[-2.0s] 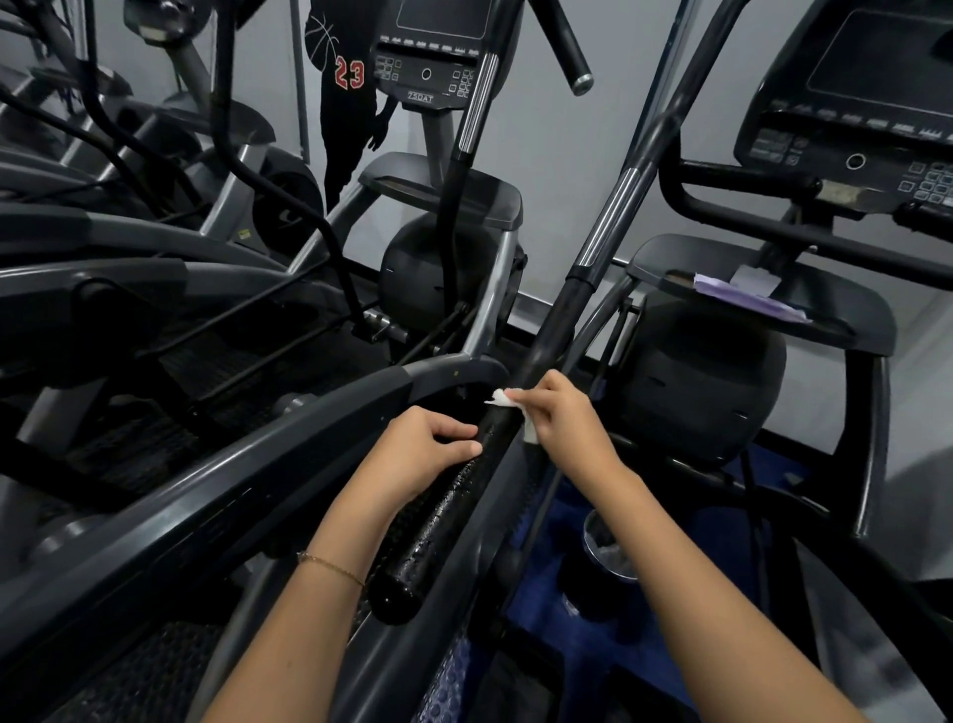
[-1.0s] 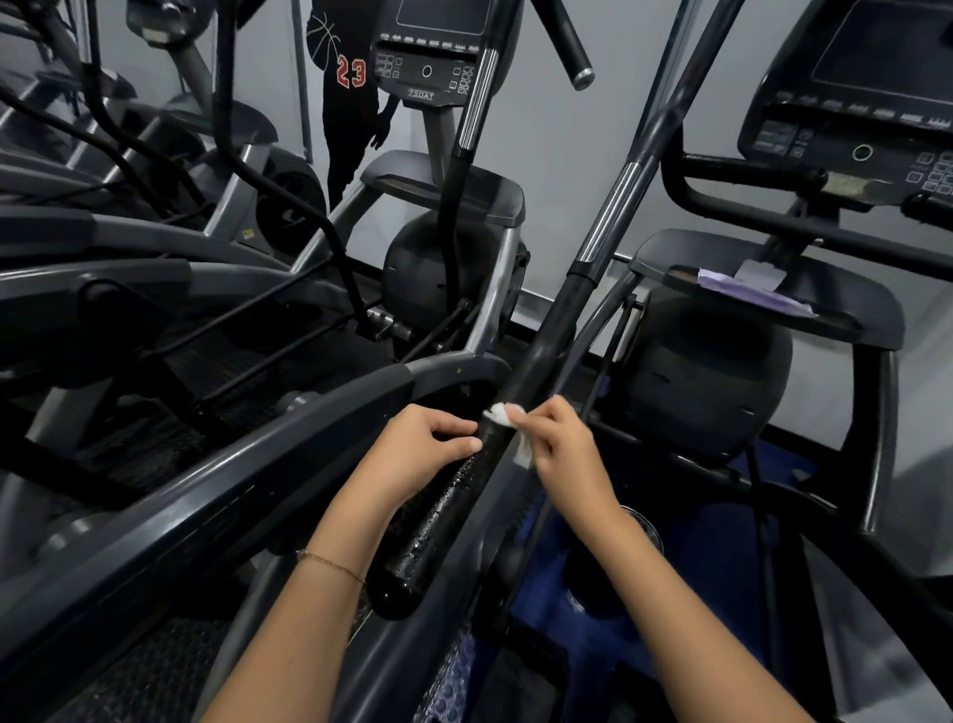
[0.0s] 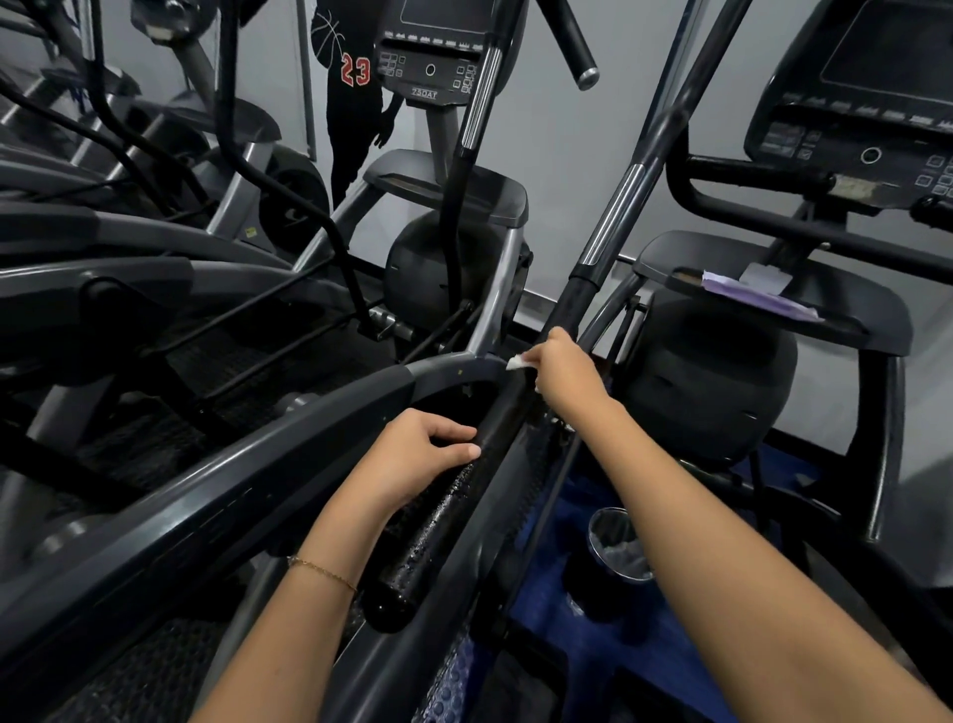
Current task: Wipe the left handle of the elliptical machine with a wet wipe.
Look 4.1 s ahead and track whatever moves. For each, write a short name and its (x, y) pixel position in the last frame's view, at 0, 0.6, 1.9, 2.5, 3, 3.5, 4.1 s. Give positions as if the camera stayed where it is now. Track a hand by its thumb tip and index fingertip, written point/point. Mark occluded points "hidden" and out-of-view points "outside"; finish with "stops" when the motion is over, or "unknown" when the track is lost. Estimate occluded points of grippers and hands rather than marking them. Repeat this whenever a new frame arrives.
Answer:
white wet wipe: (520, 362) (509, 406) (489, 429) (480, 456) (465, 467) (464, 479) (449, 493)
left hand: (480, 448)/(479, 429) (480, 449)/(480, 430) (472, 466)/(469, 443) (451, 495)/(444, 465) (450, 493)/(445, 464) (442, 510)/(441, 479) (428, 545)/(435, 491)
right hand: (544, 363)/(520, 350) (519, 402)/(502, 395) (502, 419)/(486, 416) (496, 452)/(478, 441) (482, 471)/(467, 452) (480, 479)/(466, 464) (462, 502)/(448, 487)

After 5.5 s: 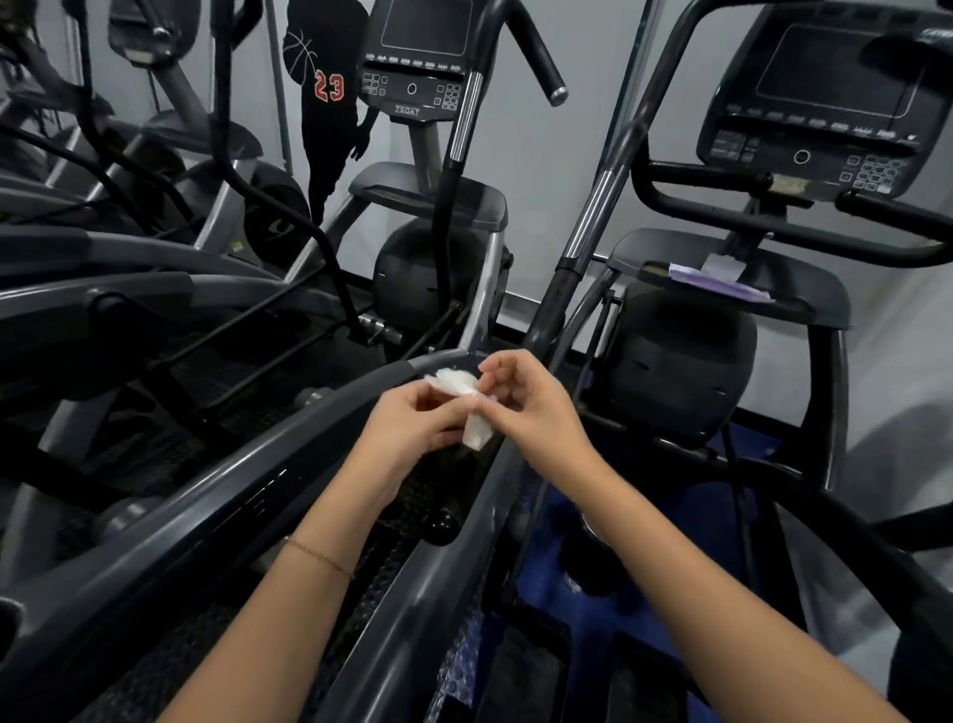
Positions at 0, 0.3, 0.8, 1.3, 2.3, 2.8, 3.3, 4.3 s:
white wet wipe: (465, 397) (460, 421) (437, 463) (467, 479) (492, 481) (458, 471) (459, 482) (504, 404)
left hand: (475, 398)/(479, 394) (464, 418)/(457, 433) (430, 481)/(440, 482) (476, 476)/(474, 476) (491, 450)/(487, 452) (460, 475)/(457, 472) (463, 484)/(449, 481) (513, 407)/(490, 379)
right hand: (470, 400)/(477, 370) (521, 408)/(479, 390) (523, 404)/(480, 387) (523, 403)/(480, 387) (530, 408)/(482, 389) (530, 408)/(482, 387) (528, 410)/(480, 386) (526, 383)/(510, 368)

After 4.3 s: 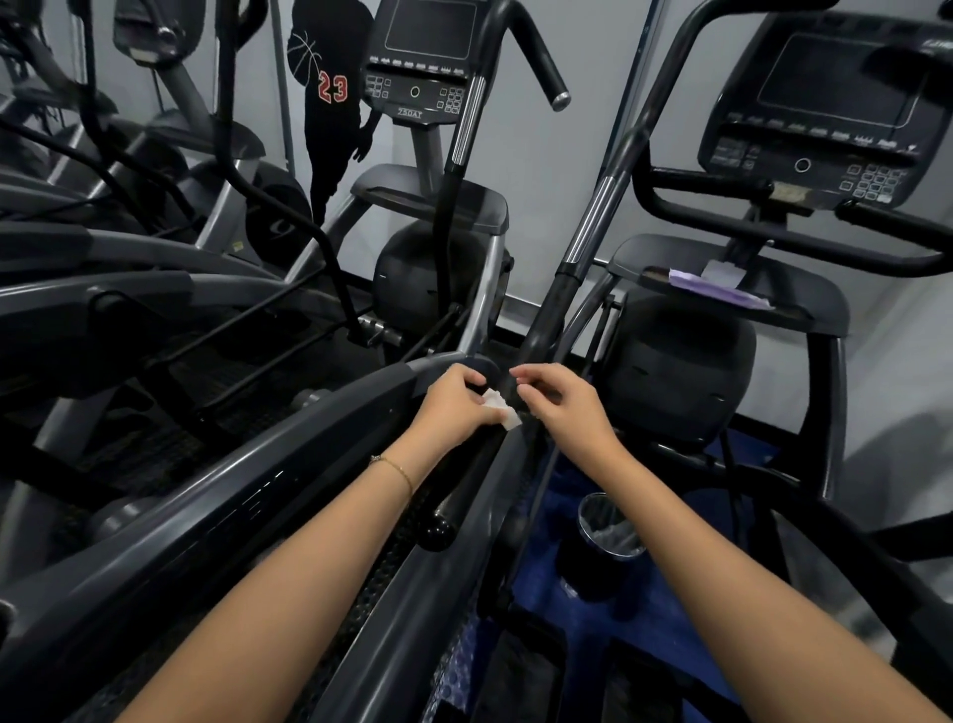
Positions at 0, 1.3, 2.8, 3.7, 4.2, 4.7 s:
white wet wipe: (502, 408) (495, 390) (483, 408) (529, 352) (521, 354) (504, 322)
left hand: (510, 412)/(488, 383) (492, 430)/(464, 367) (486, 449)/(460, 381) (487, 405)/(474, 375) (498, 341)/(506, 344) (502, 278)/(502, 281)
right hand: (524, 388)/(508, 373) (511, 383)/(486, 376) (504, 400)/(478, 410) (528, 344)/(516, 344) (529, 352)/(524, 351) (573, 311)/(561, 293)

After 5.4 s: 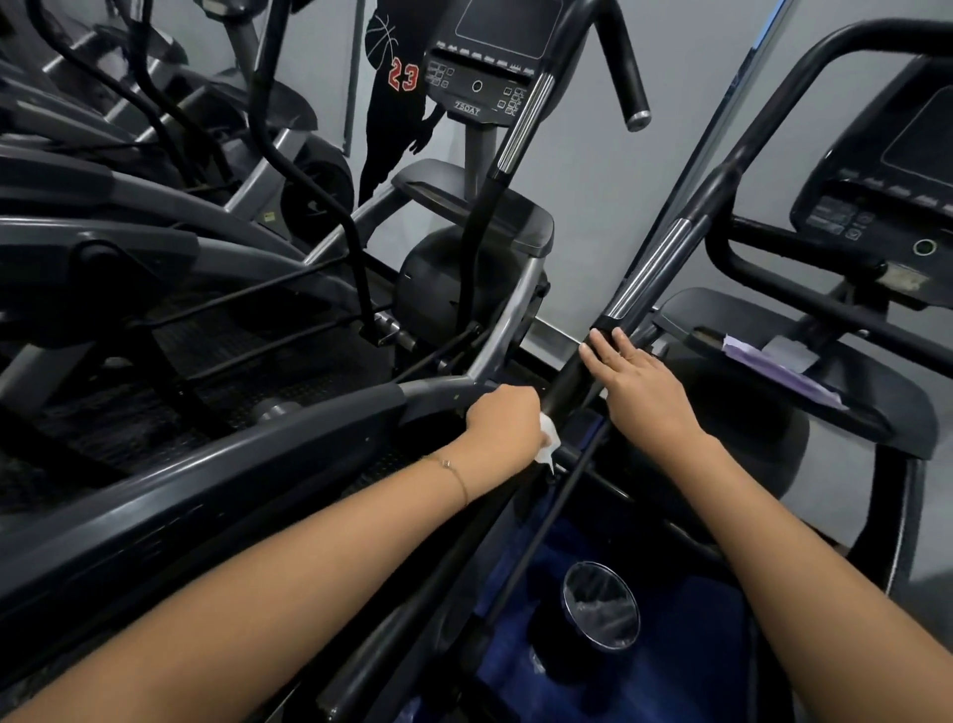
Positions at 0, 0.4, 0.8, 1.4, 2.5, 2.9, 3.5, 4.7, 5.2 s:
white wet wipe: (546, 440) (542, 444) (522, 458) (517, 452) (489, 494) (479, 506) (445, 553) (521, 466) (509, 492)
left hand: (543, 429)/(518, 411) (534, 430)/(516, 416) (528, 451)/(500, 443) (524, 449)/(498, 444) (500, 485)/(469, 497) (489, 498)/(463, 505) (453, 546)/(424, 550) (535, 460)/(498, 439) (514, 495)/(484, 445)
right hand: (628, 402)/(588, 353) (626, 385)/(583, 338) (626, 384)/(584, 332) (597, 408)/(560, 349) (588, 440)/(549, 379) (580, 439)/(549, 380) (578, 438)/(549, 378) (580, 440)/(549, 377) (553, 420)/(534, 383)

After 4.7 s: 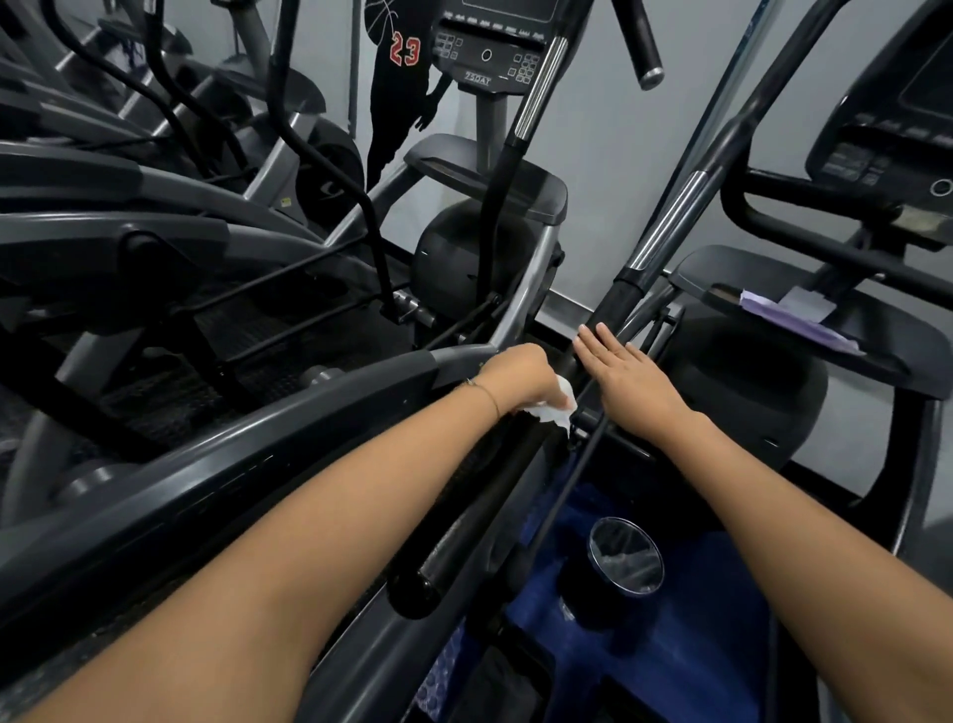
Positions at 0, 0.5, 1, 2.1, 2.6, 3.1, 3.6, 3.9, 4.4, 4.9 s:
white wet wipe: (557, 404) (549, 425) (531, 408) (574, 336) (590, 318) (550, 372) (537, 384) (506, 426) (458, 507) (462, 496)
left hand: (570, 397)/(534, 383) (554, 426)/(523, 386) (515, 482)/(490, 411) (502, 486)/(485, 409) (504, 485)/(493, 407) (501, 505)/(477, 399) (484, 557)/(471, 417) (471, 563)/(457, 421) (450, 577)/(422, 427) (440, 579)/(423, 417)
right hand: (608, 382)/(578, 326) (585, 362)/(565, 330) (544, 400)/(534, 396) (597, 358)/(581, 337) (629, 338)/(602, 318) (584, 384)/(552, 370) (556, 396)/(539, 395) (535, 431)/(502, 416) (493, 506)/(452, 535) (488, 522)/(444, 493)

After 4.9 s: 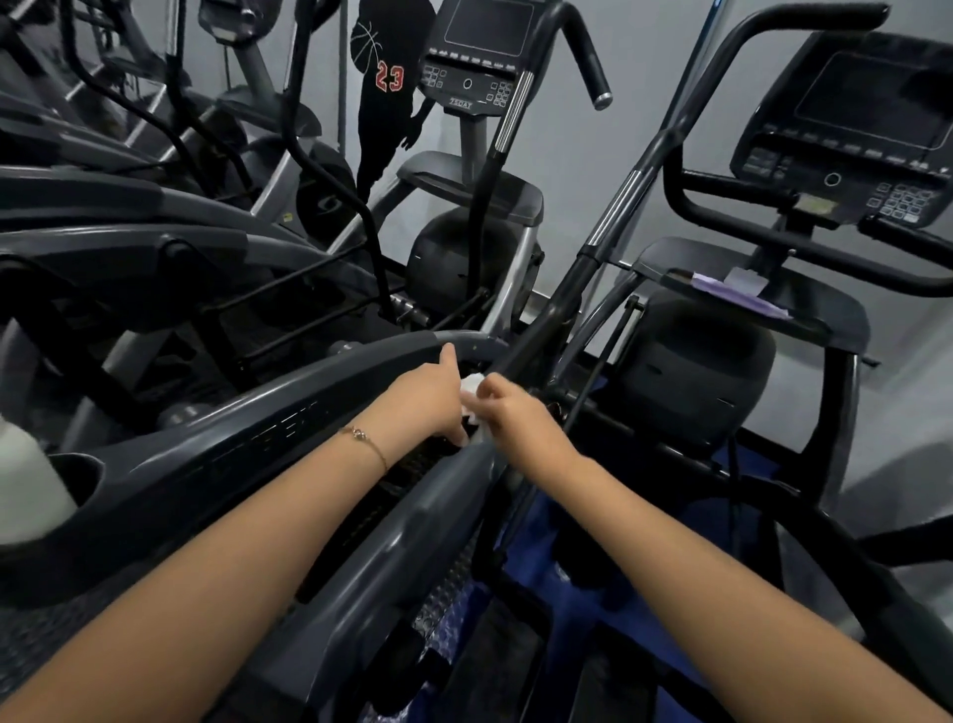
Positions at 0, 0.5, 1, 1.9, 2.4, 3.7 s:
white wet wipe: (472, 391) (469, 390) (488, 372) (566, 274) (546, 303) (630, 177)
left hand: (461, 434)/(444, 335) (467, 441)/(448, 340) (476, 415)/(464, 356) (500, 397)/(490, 336) (498, 399)/(493, 343) (607, 253)/(590, 239)
right hand: (491, 405)/(459, 391) (502, 403)/(468, 392) (508, 388)/(488, 374) (581, 275)/(567, 267) (565, 315)/(544, 302) (635, 190)/(629, 188)

